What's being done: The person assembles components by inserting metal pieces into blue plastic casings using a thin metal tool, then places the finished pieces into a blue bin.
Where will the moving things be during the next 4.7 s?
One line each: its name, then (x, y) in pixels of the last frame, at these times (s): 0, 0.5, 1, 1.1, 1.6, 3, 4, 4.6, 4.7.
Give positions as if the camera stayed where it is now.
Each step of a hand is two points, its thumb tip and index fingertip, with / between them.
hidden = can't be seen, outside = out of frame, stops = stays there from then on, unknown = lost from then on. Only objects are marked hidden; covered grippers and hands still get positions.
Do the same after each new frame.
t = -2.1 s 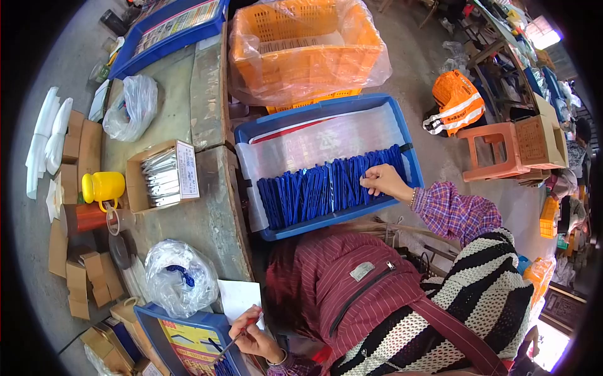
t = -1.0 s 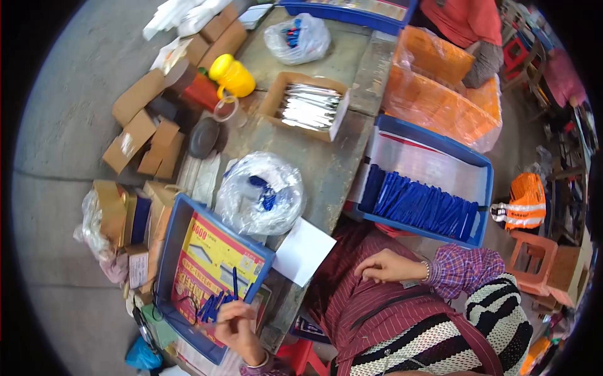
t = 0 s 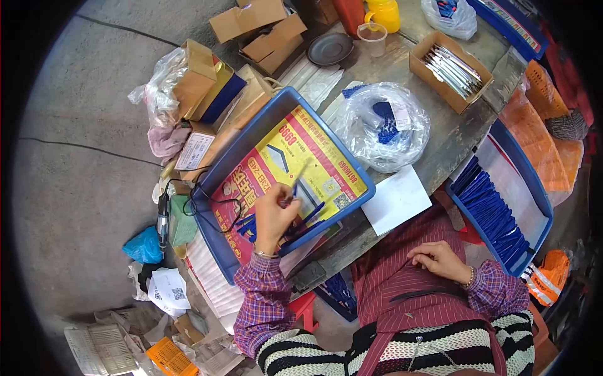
thin metal tool with red handle: (293, 185) (423, 277) (405, 128) (401, 131) (398, 123) (401, 213) (403, 201) (417, 216) (418, 217)
blue plastic casing: (293, 193) (413, 235) (449, 230) (448, 233) (438, 239) (425, 237) (414, 230) (417, 234) (416, 235)
left hand: (297, 201)/(289, 197) (411, 254)/(426, 245) (391, 137)/(399, 127) (390, 137)/(397, 125) (390, 133)/(391, 127) (408, 218)/(409, 212) (398, 211)/(400, 208) (404, 218)/(407, 214) (403, 221)/(408, 214)
right hand: (418, 258)/(412, 254) (425, 233)/(405, 240) (452, 222)/(441, 230) (451, 225)/(439, 233) (439, 232)/(423, 238) (418, 236)/(407, 235) (409, 230)/(402, 234) stops

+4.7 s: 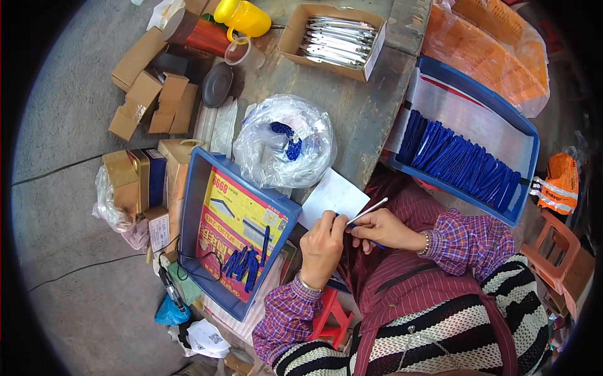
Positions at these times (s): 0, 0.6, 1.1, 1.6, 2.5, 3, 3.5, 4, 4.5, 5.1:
thin metal tool with red handle: (355, 218) (348, 216) (330, 216) (338, 216) (349, 214) (301, 233) (293, 305) hidden hidden hidden
blue plastic casing: (362, 235) (362, 233) (361, 231) (361, 231) (362, 233) (354, 229) (354, 228) (379, 254) (454, 209) (501, 171)
left hand: (340, 228)/(341, 221) (335, 224)/(339, 217) (334, 226)/(335, 217) (339, 222)/(338, 219) (338, 225)/(339, 218) (326, 229)/(323, 228) (325, 288)/(312, 274) (364, 282)/(362, 275) unknown
right hand: (352, 232)/(349, 237) (353, 231)/(347, 235) (352, 232)/(346, 234) (353, 231)/(346, 232) (352, 231)/(349, 237) (351, 233)/(346, 236) (352, 232)/(349, 238) (385, 260)/(373, 260) unknown

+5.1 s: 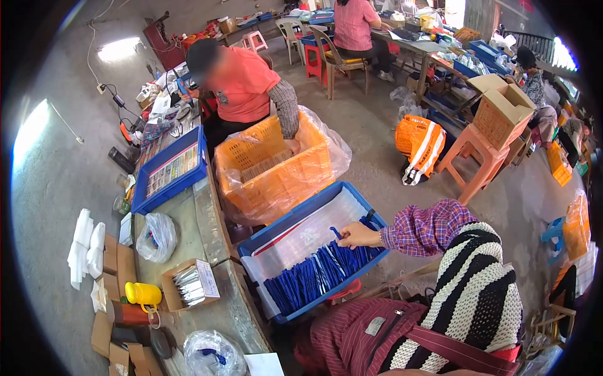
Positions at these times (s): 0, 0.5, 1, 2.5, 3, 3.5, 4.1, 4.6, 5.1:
blue plastic casing: (342, 240) (348, 239) (352, 238) (359, 242) hidden hidden hidden hidden hidden
left hand: outside outside outside outside outside/(315, 375) (317, 375)/(314, 373) (322, 373)/(319, 374) outside outside/(324, 372)
right hand: (338, 246)/(339, 245) (344, 244)/(344, 242) (349, 241)/(349, 240) (352, 240)/(360, 243) (349, 254)/(365, 252) (331, 275)/(332, 279) outside outside outside

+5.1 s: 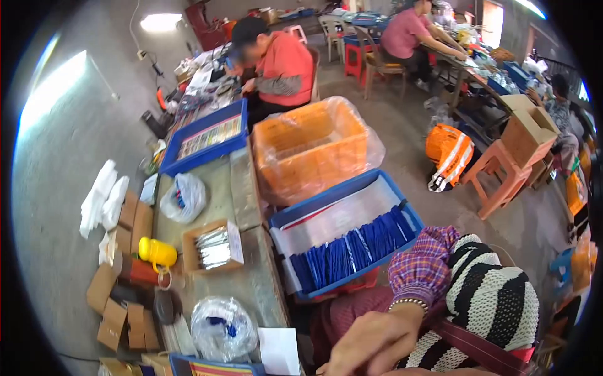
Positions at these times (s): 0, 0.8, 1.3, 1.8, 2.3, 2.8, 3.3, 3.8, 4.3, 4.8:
thin metal tool with red handle: hidden hidden hidden hidden outside outside outside (327, 359) (233, 328) (235, 319)
blue plastic casing: outside outside outside outside outside outside outside (313, 345) (325, 328) (324, 331)

